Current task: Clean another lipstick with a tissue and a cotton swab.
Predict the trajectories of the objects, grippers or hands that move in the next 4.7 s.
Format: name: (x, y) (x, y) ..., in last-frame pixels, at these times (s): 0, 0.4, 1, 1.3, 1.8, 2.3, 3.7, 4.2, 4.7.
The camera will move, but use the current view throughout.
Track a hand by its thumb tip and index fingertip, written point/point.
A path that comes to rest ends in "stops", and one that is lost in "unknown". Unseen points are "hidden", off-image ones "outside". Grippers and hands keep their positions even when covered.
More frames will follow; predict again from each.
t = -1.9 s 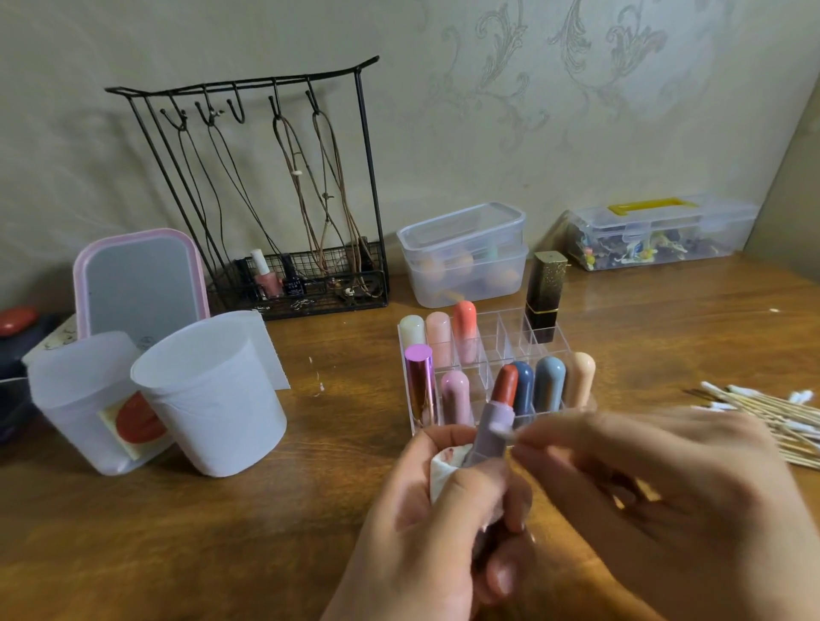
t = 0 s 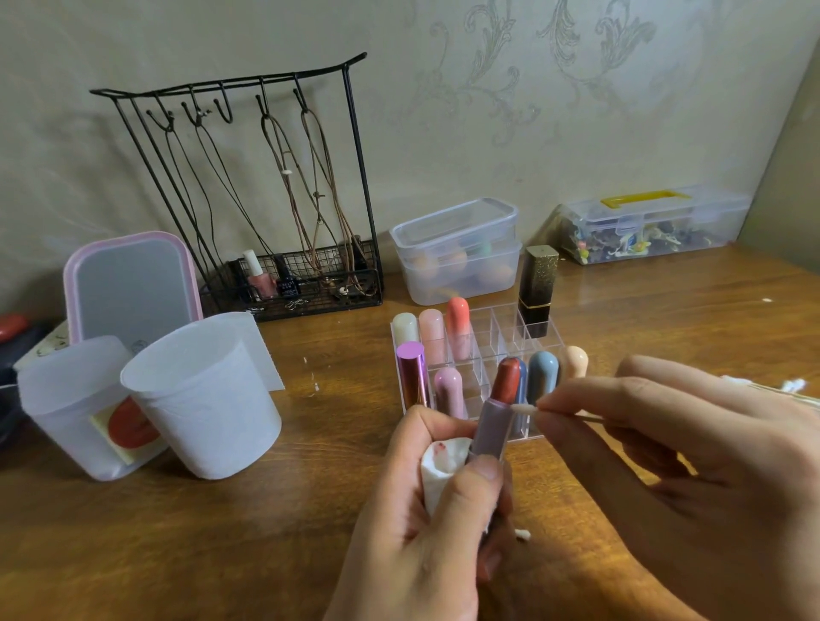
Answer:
red lipstick in lilac tube: hidden hidden (490, 432) (489, 437) (489, 444) (498, 451) hidden hidden (427, 390)
crumpled white tissue: hidden hidden (442, 466) (450, 479) (470, 507) (472, 508) hidden hidden (393, 427)
wooden cotton swab: hidden hidden (564, 458) (588, 449) (569, 466) (577, 454) hidden hidden (583, 368)

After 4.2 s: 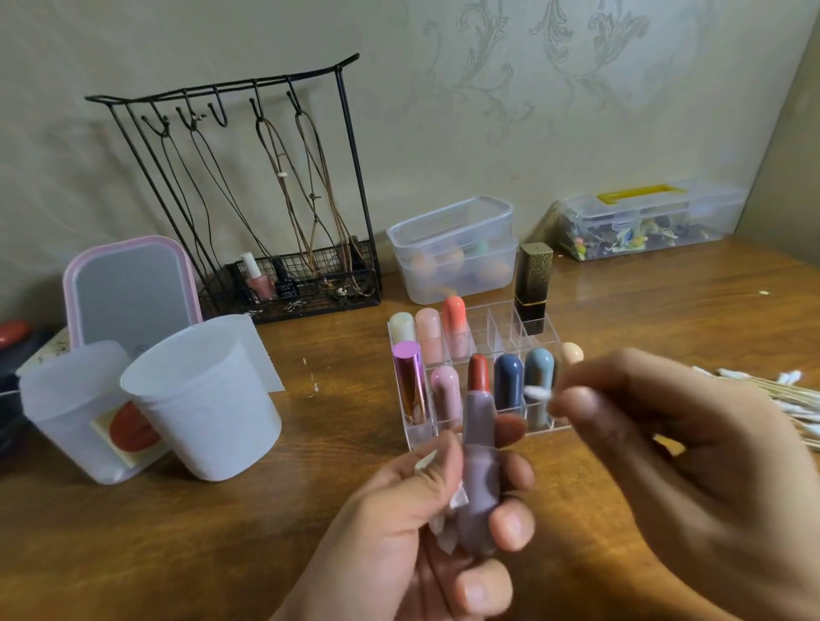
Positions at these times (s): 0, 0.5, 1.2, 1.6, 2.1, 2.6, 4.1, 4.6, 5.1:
red lipstick in lilac tube: hidden (422, 388) (314, 341) (288, 346) (382, 384) (341, 358) (321, 360) (326, 361) (330, 373)
lilac lipstick cap: hidden hidden (427, 479) (427, 479) (461, 425) (421, 400) (395, 388) (403, 389) (400, 398)
crumpled white tissue: hidden (388, 426) (286, 382) (260, 384) (346, 422) (312, 407) (303, 400) (341, 442) (351, 444)
wooden cotton swab: hidden (575, 364) (498, 422) (467, 436) (547, 385) (522, 394) (480, 618) outside (481, 427)

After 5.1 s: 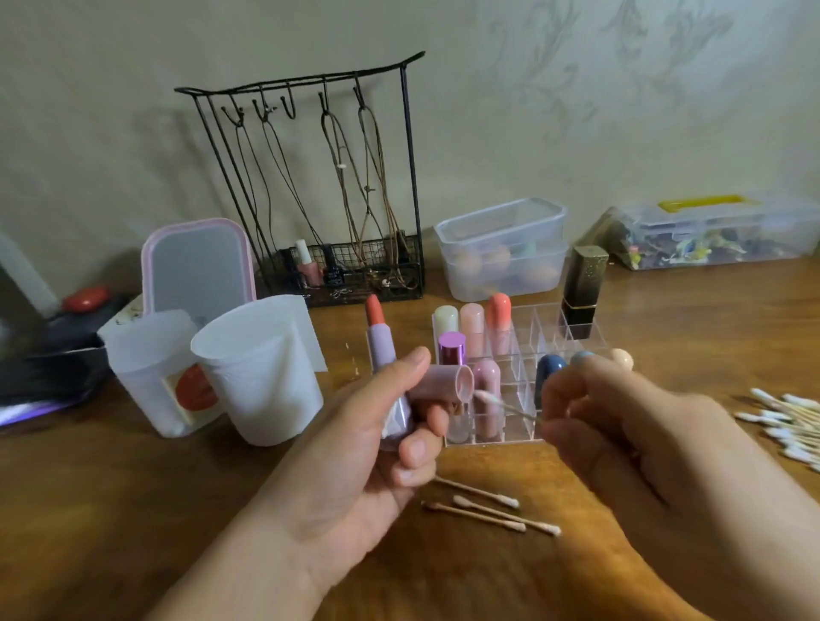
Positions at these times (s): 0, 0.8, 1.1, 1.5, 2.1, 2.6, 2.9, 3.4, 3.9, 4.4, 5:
red lipstick in lilac tube: (382, 352) (406, 362) (409, 368) (408, 366) (401, 364) (420, 373) (424, 378) (421, 377) (421, 375) (416, 374) (395, 361)
lilac lipstick cap: (443, 384) (466, 414) (470, 416) (470, 414) (471, 409) (482, 419) (488, 425) (488, 419) (490, 420) (490, 416) (461, 408)
crumpled white tissue: (396, 420) (384, 400) (388, 404) (388, 405) (387, 403) (401, 410) (405, 414) (402, 410) (401, 411) (396, 408) (378, 396)
wooden cotton swab: (528, 415) (529, 423) (532, 424) (533, 422) (520, 440) (530, 437) (522, 442) (519, 431) (515, 440) (517, 421) (516, 424)
left hand: (433, 355)/(469, 388) (460, 374)/(475, 412) (462, 378)/(487, 415) (460, 378)/(480, 411) (466, 376)/(491, 401) (480, 393)/(500, 416) (481, 395)/(503, 416) (484, 393)/(497, 399) (486, 390)/(503, 395) (477, 389)/(495, 399) (448, 373)/(473, 409)
right hand: (540, 448)/(534, 448) (531, 438)/(541, 469) (545, 434)/(545, 460) (539, 435)/(555, 470) (529, 448)/(545, 480) (528, 444)/(552, 480) (509, 444)/(537, 487) (518, 430)/(501, 454) (512, 456)/(530, 490) (519, 443)/(526, 479) (530, 445)/(553, 485)

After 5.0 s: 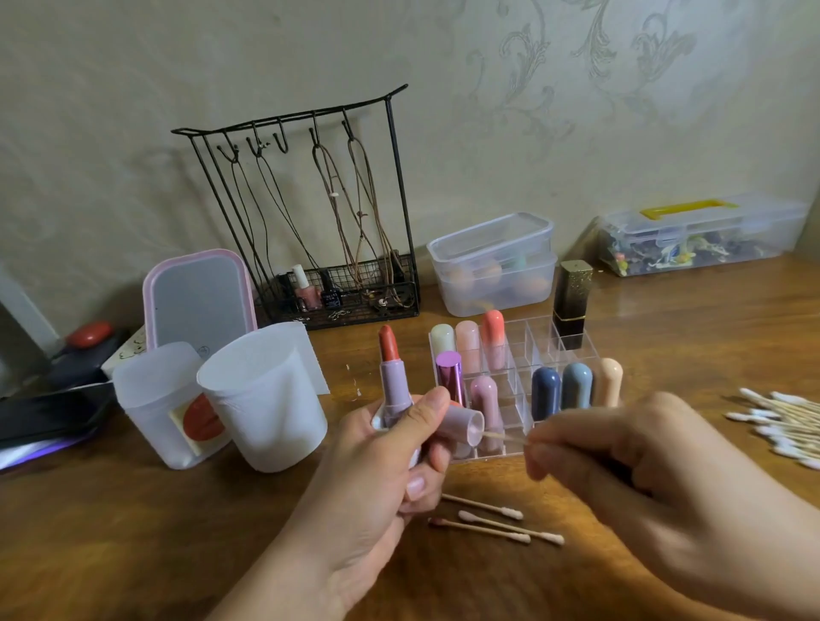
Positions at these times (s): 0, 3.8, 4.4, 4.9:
red lipstick in lilac tube: (395, 384) (429, 404) (381, 382) (417, 412)
lilac lipstick cap: (461, 425) (482, 437) (427, 406) (484, 422)
crumpled white tissue: (381, 419) (434, 478) (386, 454) (426, 488)
wooden cotton swab: (512, 439) (536, 448) (506, 515) (506, 515)
left hand: (446, 393)/(472, 426) (473, 404)/(485, 450) (403, 382)/(438, 416) (451, 434)/(530, 421)
right hand: (527, 458)/(551, 497) (500, 368)/(510, 383) (478, 494)/(481, 432) (770, 391)/(794, 390)

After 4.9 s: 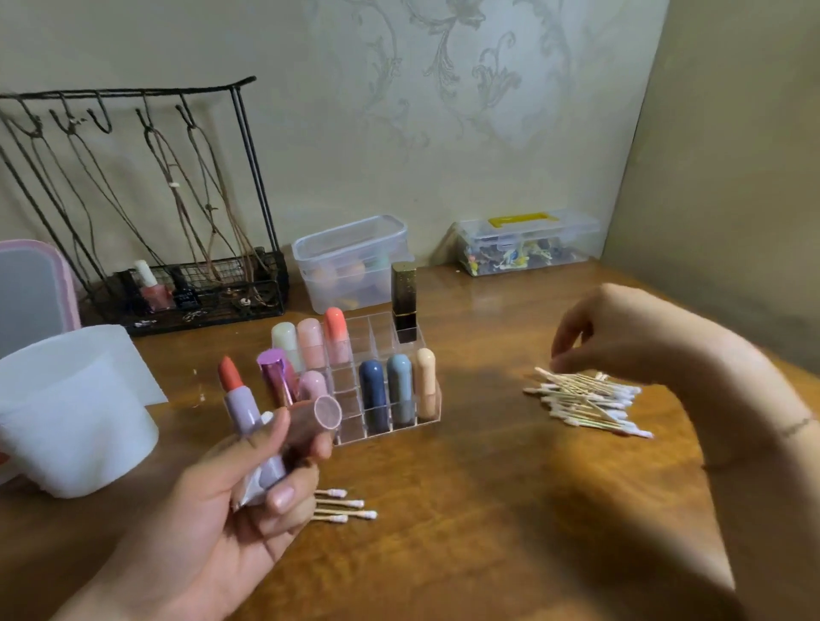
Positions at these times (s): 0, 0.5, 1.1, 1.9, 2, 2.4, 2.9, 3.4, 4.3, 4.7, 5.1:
red lipstick in lilac tube: (243, 412) (259, 422) (245, 414) (258, 423) (258, 422) (262, 424) (259, 423) (247, 422) (233, 412) (222, 410) (215, 404)
lilac lipstick cap: (315, 415) (329, 430) (306, 422) (309, 438) (309, 435) (314, 438) (307, 436) (310, 440) (317, 428) (304, 424) (299, 416)
crumpled white tissue: (249, 487) (260, 498) (257, 484) (256, 500) (255, 500) (261, 500) (258, 495) (252, 494) (225, 448) (209, 444) (203, 439)
wooden cotton swab: hidden hidden (343, 413) (329, 451) (306, 456) (321, 438) (316, 437) (321, 446) (343, 437) (337, 432) (337, 419)
left hand: (285, 430)/(356, 410) (305, 440)/(368, 425) (288, 393)/(325, 397) (305, 417)/(341, 422) (301, 417)/(334, 419) (304, 422)/(355, 419) (308, 419)/(342, 427) (306, 415)/(335, 426) (306, 412)/(317, 406) (285, 412)/(307, 408) (290, 401)/(306, 403)
right hand: (547, 368)/(557, 366) (576, 377)/(579, 372) (322, 405)/(319, 418) (291, 467)/(300, 435) (290, 479)/(300, 422) (322, 434)/(313, 429) (327, 430)/(311, 433) (329, 443)/(314, 450) (340, 441)/(360, 464) (333, 440)/(348, 466) (331, 428)/(340, 455)

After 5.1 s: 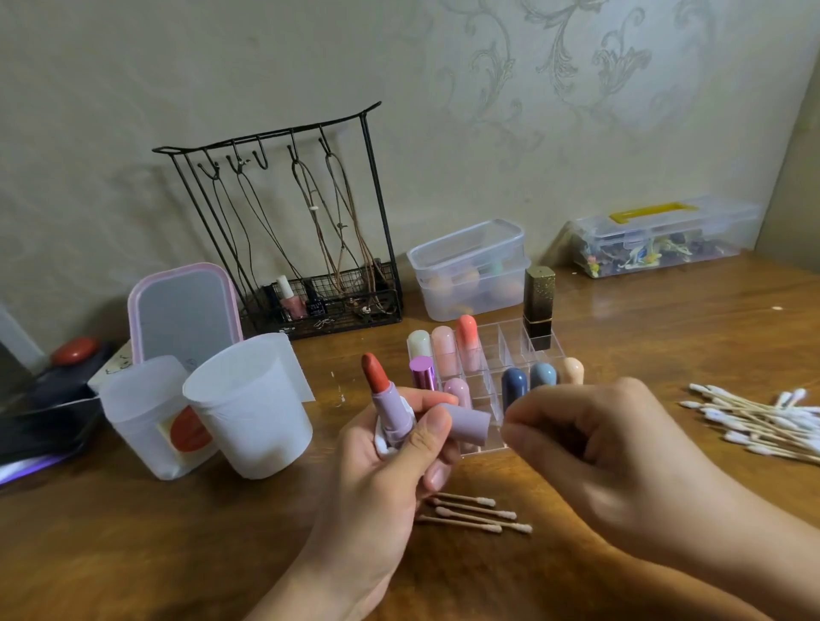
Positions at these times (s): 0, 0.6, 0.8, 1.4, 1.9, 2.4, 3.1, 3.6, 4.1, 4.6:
red lipstick in lilac tube: (391, 408) (354, 390) (353, 392) (371, 401) (378, 401) (369, 395) (387, 403) (387, 406) (331, 385) (338, 387)
lilac lipstick cap: (466, 424) (423, 402) (405, 396) (440, 425) (455, 422) (443, 417) (455, 431) (456, 433) (381, 390) (402, 400)
crumpled white tissue: (383, 440) (377, 448) (367, 452) (385, 467) (366, 436) (357, 425) (372, 436) (372, 435) (346, 441) (357, 446)
wooden cotton swab: (498, 429) (495, 412) (498, 410) (489, 434) (489, 431) (491, 421) (480, 444) (479, 453) (475, 433) (474, 489)
left hand: (459, 409)/(471, 412) (409, 390)/(434, 400) (399, 384)/(412, 399) (432, 411)/(450, 413) (434, 407)/(457, 408) (427, 402)/(444, 404) (439, 414)/(456, 409) (441, 415)/(452, 408) (370, 380)/(397, 390) (383, 388)/(408, 397)
right hand: (494, 438)/(505, 466) (517, 433)/(531, 458) (524, 436)/(534, 456) (506, 461)/(515, 468) (494, 451)/(505, 475) (501, 440)/(512, 465) (478, 457)/(489, 484) (478, 469)/(490, 494) (495, 453)/(505, 471) (460, 485)/(461, 465)

